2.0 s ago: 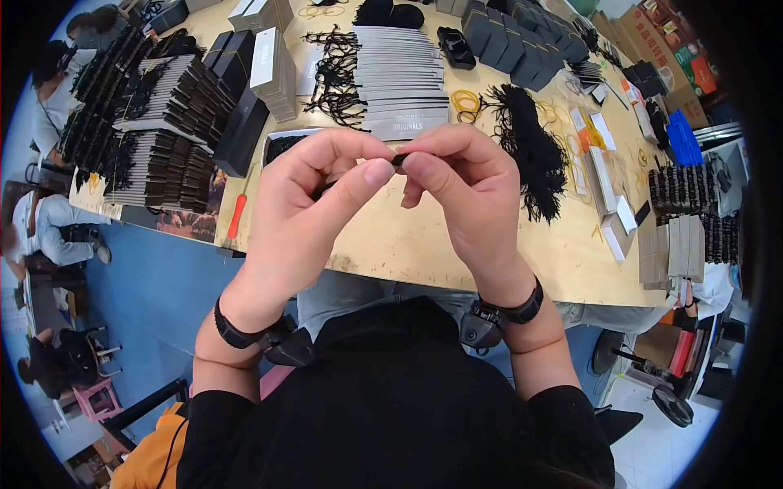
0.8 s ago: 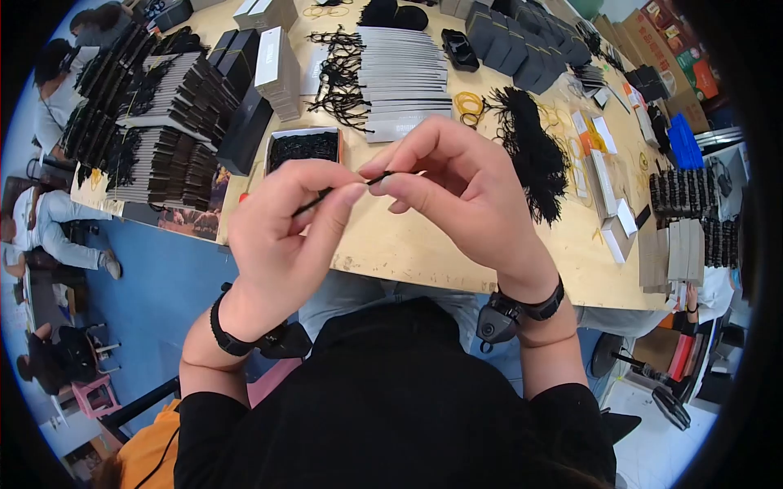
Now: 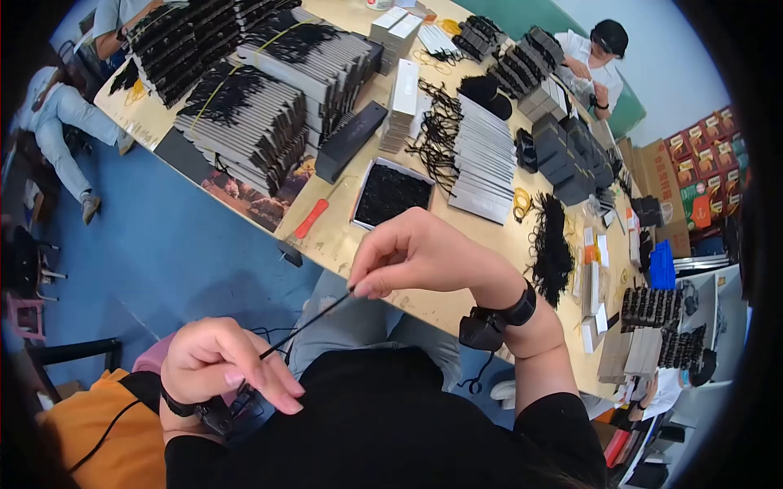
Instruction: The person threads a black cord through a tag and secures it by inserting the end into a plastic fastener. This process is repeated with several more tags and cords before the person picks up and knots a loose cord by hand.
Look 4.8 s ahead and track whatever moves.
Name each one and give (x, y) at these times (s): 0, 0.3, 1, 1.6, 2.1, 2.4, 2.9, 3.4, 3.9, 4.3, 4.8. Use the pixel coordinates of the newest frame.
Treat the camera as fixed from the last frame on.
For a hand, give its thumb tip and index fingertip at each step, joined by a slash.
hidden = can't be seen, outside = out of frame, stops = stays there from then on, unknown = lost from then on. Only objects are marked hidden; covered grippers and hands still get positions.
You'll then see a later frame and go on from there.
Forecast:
black cord: (306, 323) (236, 366) (220, 286) (274, 271) (282, 256) (280, 259) (270, 275) (272, 281) (306, 279) (364, 296) (422, 291)
gray paper tag: (406, 86) (406, 86) (288, 295) (290, 275) (290, 269) (286, 264) (275, 270) (275, 282) (296, 311) (352, 314) (456, 302)
left hand: (240, 371)/(253, 374) (218, 350)/(228, 339) (210, 299)/(224, 302) (267, 278)/(275, 283) (269, 265)/(276, 259) (273, 269)/(274, 255) (288, 274)/(269, 262) (272, 293)/(270, 272) (284, 305)/(289, 296) (341, 311)/(345, 305) (396, 290)/(395, 287)
right hand: (367, 290)/(362, 283) (420, 62)/(432, 80) (291, 308)/(298, 298) (291, 278)/(302, 283) (292, 277)/(306, 282) (289, 276)/(301, 276) (283, 285)/(293, 280) (281, 293)/(291, 291) (307, 287)/(297, 285) (395, 295)/(389, 293) (510, 291)/(504, 304)

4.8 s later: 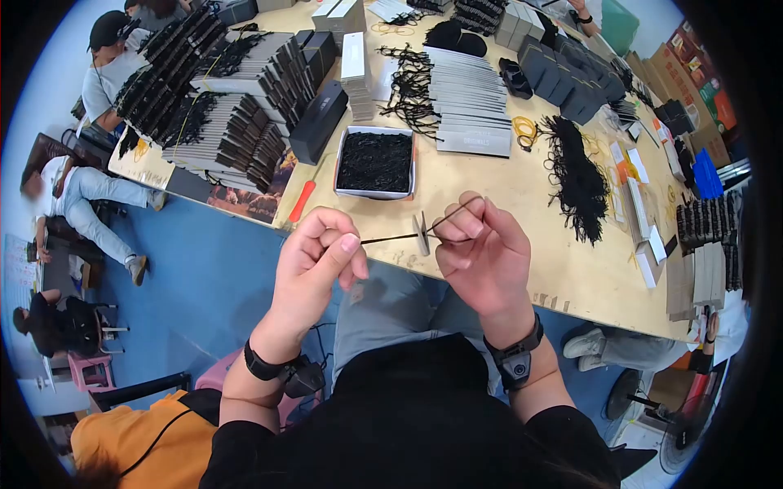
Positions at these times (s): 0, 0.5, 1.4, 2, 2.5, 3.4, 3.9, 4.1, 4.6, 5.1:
black cord: (401, 237) (434, 208) (510, 188) (438, 167) (422, 124) (428, 136) stops
gray paper tag: (422, 233) (417, 200) (429, 264) (471, 232) (467, 150) (480, 149) stops
black cord: hidden hidden hidden hidden hidden (607, 142) (621, 125) (620, 120) (651, 70) (514, 210)
small black safety pin: hidden hidden hidden hidden hidden hidden hidden hidden (374, 157) (374, 191)
left hand: (353, 235)/(355, 234) (419, 212)/(422, 176) (461, 234)/(486, 235) (446, 170)/(468, 169) (412, 100)/(409, 97) (379, 158)/(379, 154) (372, 168)/(372, 164) (368, 168)/(368, 165) (364, 161)/(370, 153) (364, 189)/(369, 185)
right hand: (492, 207)/(484, 223) (443, 234)/(435, 175) (574, 140)/(594, 128) (481, 222)/(470, 217) (479, 148)/(483, 140) (617, 141)/(620, 147) (648, 120)/(645, 122) (652, 113)/(648, 111) unknown

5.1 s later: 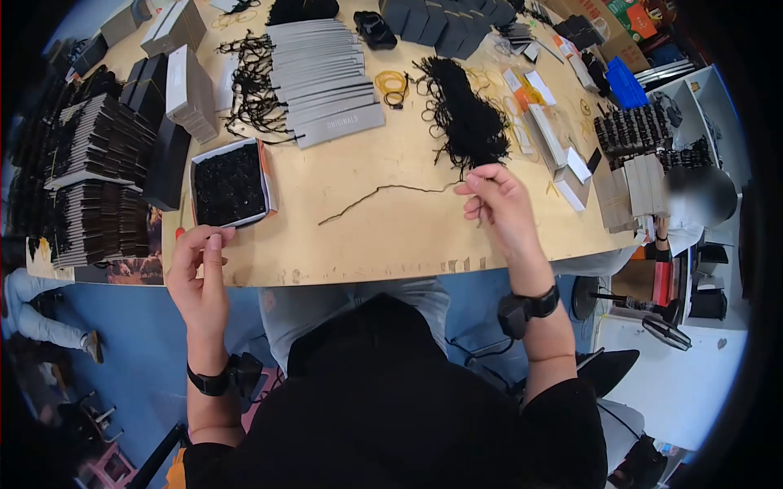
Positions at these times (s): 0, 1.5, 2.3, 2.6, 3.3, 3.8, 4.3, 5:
black cord: (391, 187) (392, 190) (333, 261) (313, 221) (313, 176) (332, 173) (303, 180) (322, 199)
small black safety pin: (224, 235) (245, 251) (286, 232) (270, 198) (287, 182) (271, 162) (280, 175) (289, 193)
left hand: (213, 238)/(218, 230) (235, 254)/(244, 245) (281, 237)/(294, 221) (265, 203)/(274, 188) (270, 195)/(267, 186) (254, 177)/(257, 168) (266, 185)/(267, 175) (274, 197)/(285, 190)
right hand: (472, 179)/(469, 177) (334, 216)/(334, 210) (300, 222)/(294, 225) (307, 193)/(301, 198) (302, 177)/(304, 175) (313, 174)/(319, 164) (315, 182)/(311, 174) (311, 205)/(308, 191)

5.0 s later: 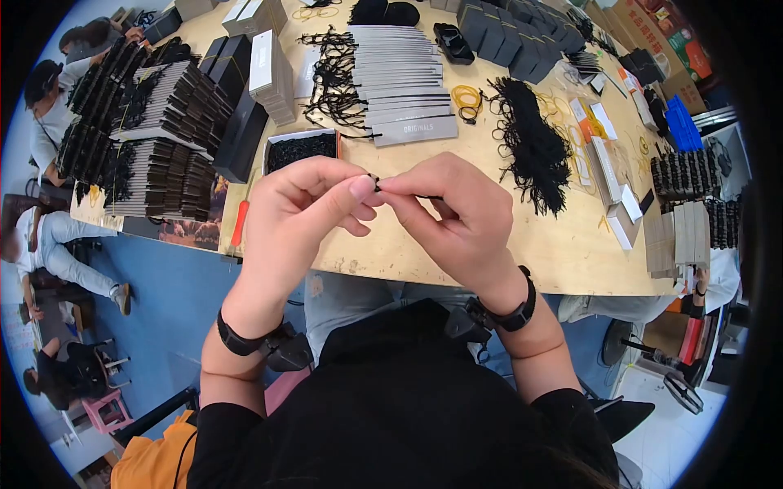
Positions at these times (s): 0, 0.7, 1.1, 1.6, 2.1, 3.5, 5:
black cord: (404, 193) (368, 166) (360, 183) (344, 181) (333, 180) (348, 208) (359, 186)
small black safety pin: (374, 182) (362, 165) hidden hidden hidden (347, 225) (354, 202)
left hand: (360, 183)/(370, 179) (354, 169)/(352, 161) (341, 188)/(343, 182) (333, 200)/(337, 195) (325, 191)/(325, 188) (341, 197)/(345, 198) (349, 192)/(352, 187)
right hand: (392, 197)/(394, 183) (382, 164)/(367, 186) (377, 162)/(369, 175) (360, 192)/(367, 193) (346, 183)/(353, 177) (368, 198)/(366, 191) (378, 182)/(380, 178)

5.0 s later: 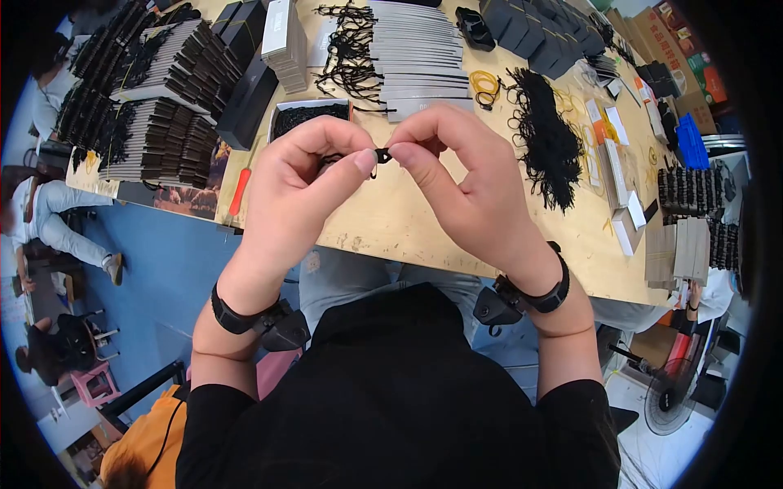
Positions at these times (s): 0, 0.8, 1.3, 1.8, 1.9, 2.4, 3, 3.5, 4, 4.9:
black cord: (380, 155) (385, 149) (380, 154) (385, 161) (386, 163) (383, 162) (388, 171) (389, 161) (382, 180) (284, 226)
small black safety pin: (373, 171) (377, 167) (370, 172) (378, 186) (379, 190) (377, 191) (386, 184) (393, 173) (393, 174) (343, 187)
left hand: (368, 160)/(371, 156) (369, 150)/(374, 151) (364, 158)/(368, 155) (372, 168)/(375, 164) (373, 172)/(376, 167) (367, 173)/(374, 165) (368, 181)/(374, 168) (374, 168)/(378, 160) (358, 185)/(364, 177) (222, 288)/(231, 285)
right hand: (402, 152)/(404, 149) (406, 157)/(409, 135) (402, 172)/(414, 156) (394, 175)/(407, 166) (394, 176)/(405, 165) (391, 184)/(402, 168) (422, 170)/(412, 162) (418, 160)/(411, 146) (391, 185)/(394, 156) (348, 165)/(342, 156)

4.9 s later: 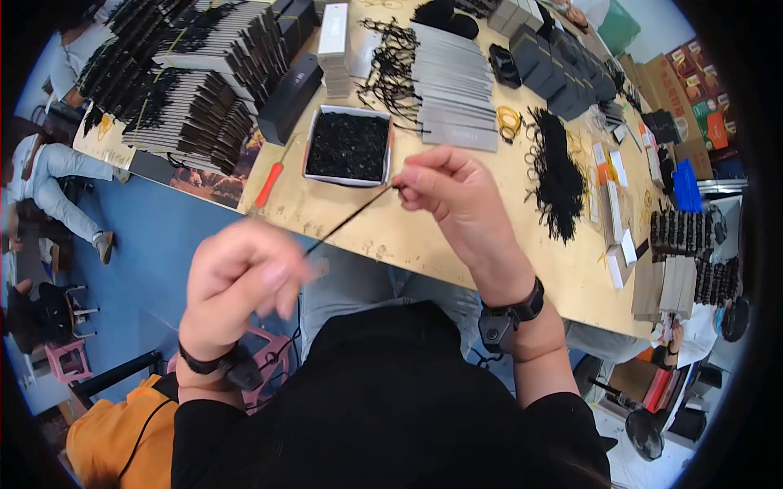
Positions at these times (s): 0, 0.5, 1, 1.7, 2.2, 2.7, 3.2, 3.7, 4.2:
black cord: (350, 219) (170, 299) (217, 278) (214, 281) (241, 235) (244, 234) (244, 238) (248, 240) (246, 245)
gray paper tag: (333, 28) (333, 28) outside (257, 248) (258, 238) (254, 237) (256, 234) (257, 231) (252, 238)
left hand: (279, 272)/(290, 269) (173, 321)/(182, 322) (206, 269)/(218, 269) (208, 283)/(220, 272) (239, 239)/(236, 233) (242, 238)/(239, 235) (247, 243)/(243, 228) (266, 233)/(246, 227) (263, 242)/(245, 235)
right hand: (411, 174)/(403, 165) (334, 16)/(356, 30) outside/(361, 6) (256, 250)/(272, 255) (260, 246)/(268, 246) (259, 247)/(266, 246) (261, 251)/(272, 245) (274, 254)/(280, 254) (273, 259)/(280, 251)

